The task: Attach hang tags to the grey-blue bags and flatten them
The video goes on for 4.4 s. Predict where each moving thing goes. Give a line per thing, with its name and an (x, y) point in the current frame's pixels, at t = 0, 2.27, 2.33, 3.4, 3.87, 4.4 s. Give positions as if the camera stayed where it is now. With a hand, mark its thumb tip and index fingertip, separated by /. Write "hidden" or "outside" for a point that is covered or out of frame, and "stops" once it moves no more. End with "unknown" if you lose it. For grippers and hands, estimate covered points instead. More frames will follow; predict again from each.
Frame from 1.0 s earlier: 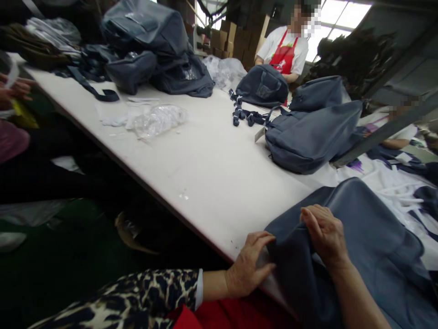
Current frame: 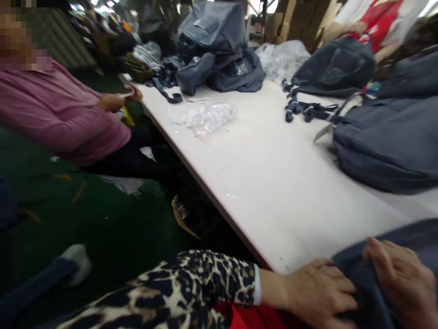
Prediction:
grey-blue bag with hang tags: (390, 270) outside outside outside outside outside

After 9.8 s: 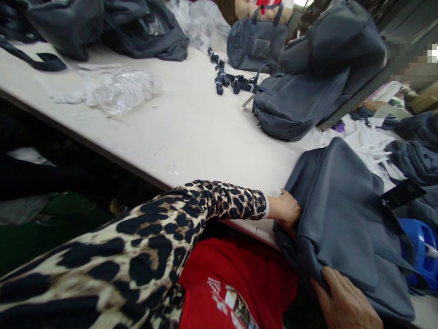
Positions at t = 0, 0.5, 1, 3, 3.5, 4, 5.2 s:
grey-blue bag with hang tags: (342, 228) (341, 225) (347, 228) (281, 218) (277, 203) (288, 199) (305, 203)
left hand: (291, 232)/(294, 218) (294, 247)/(294, 216) (293, 252)/(306, 225) unknown
right hand: (315, 277)/(319, 271) (311, 275)/(318, 268) (317, 274)/(316, 268) (250, 240)/(254, 224) (250, 232)/(258, 220) (298, 252)/(288, 230) (250, 204)/(250, 178)

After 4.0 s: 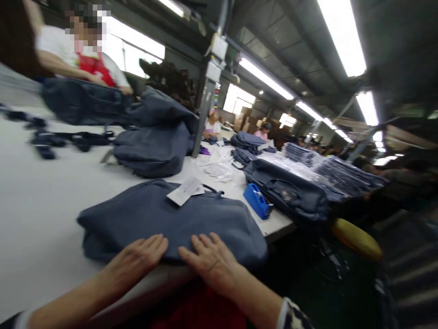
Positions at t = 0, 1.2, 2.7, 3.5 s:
left hand: (152, 254)/(167, 250) (81, 283)/(85, 275) (105, 275)/(104, 270) (121, 299)/(132, 271)
right hand: (195, 259)/(182, 249) (137, 261)/(121, 235) (162, 271)/(139, 264) (149, 280)/(135, 268)

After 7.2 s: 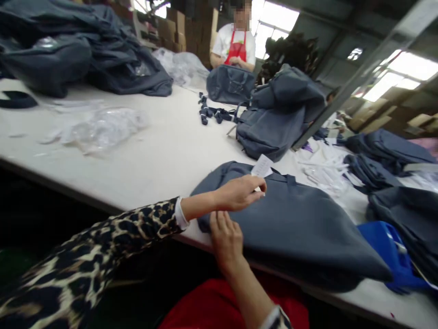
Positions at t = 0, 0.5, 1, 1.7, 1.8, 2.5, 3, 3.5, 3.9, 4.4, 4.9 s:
grey-blue bag with hang tags: (287, 224) (241, 212) (253, 211) (271, 208) (272, 208) (282, 217) (303, 229) (302, 233) (285, 223) (280, 217) (268, 210)
left hand: (260, 192)/(264, 190) (257, 222)/(267, 210) (308, 227)/(308, 219) (313, 226)/(311, 215) (313, 225)/(311, 214) (320, 241)/(323, 235) (325, 270)/(335, 247) (315, 265)/(327, 241) (309, 250)/(322, 231) (310, 248)/(324, 231) (305, 233)/(313, 215)
right hand: (216, 227)/(210, 214) (268, 234)/(271, 212) (278, 252)/(287, 236) (374, 271)/(357, 261) (359, 249)/(345, 241) (363, 278)/(354, 284) (380, 305)/(393, 324) (386, 291)/(399, 311) (367, 270)/(365, 278) outside/(344, 323) (334, 303)/(346, 299)

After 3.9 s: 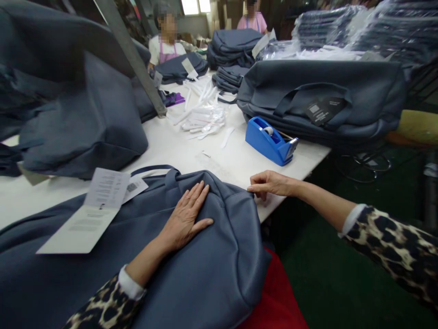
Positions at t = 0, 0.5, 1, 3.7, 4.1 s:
grey-blue bag with hang tags: (130, 256) (116, 260) (104, 261) hidden (150, 234)
left hand: (212, 217)/(208, 186) (213, 214)/(209, 184) (203, 200)/(197, 175) unknown
right hand: (248, 189)/(257, 190) (263, 267)/(262, 255) (248, 248)/(251, 235) unknown

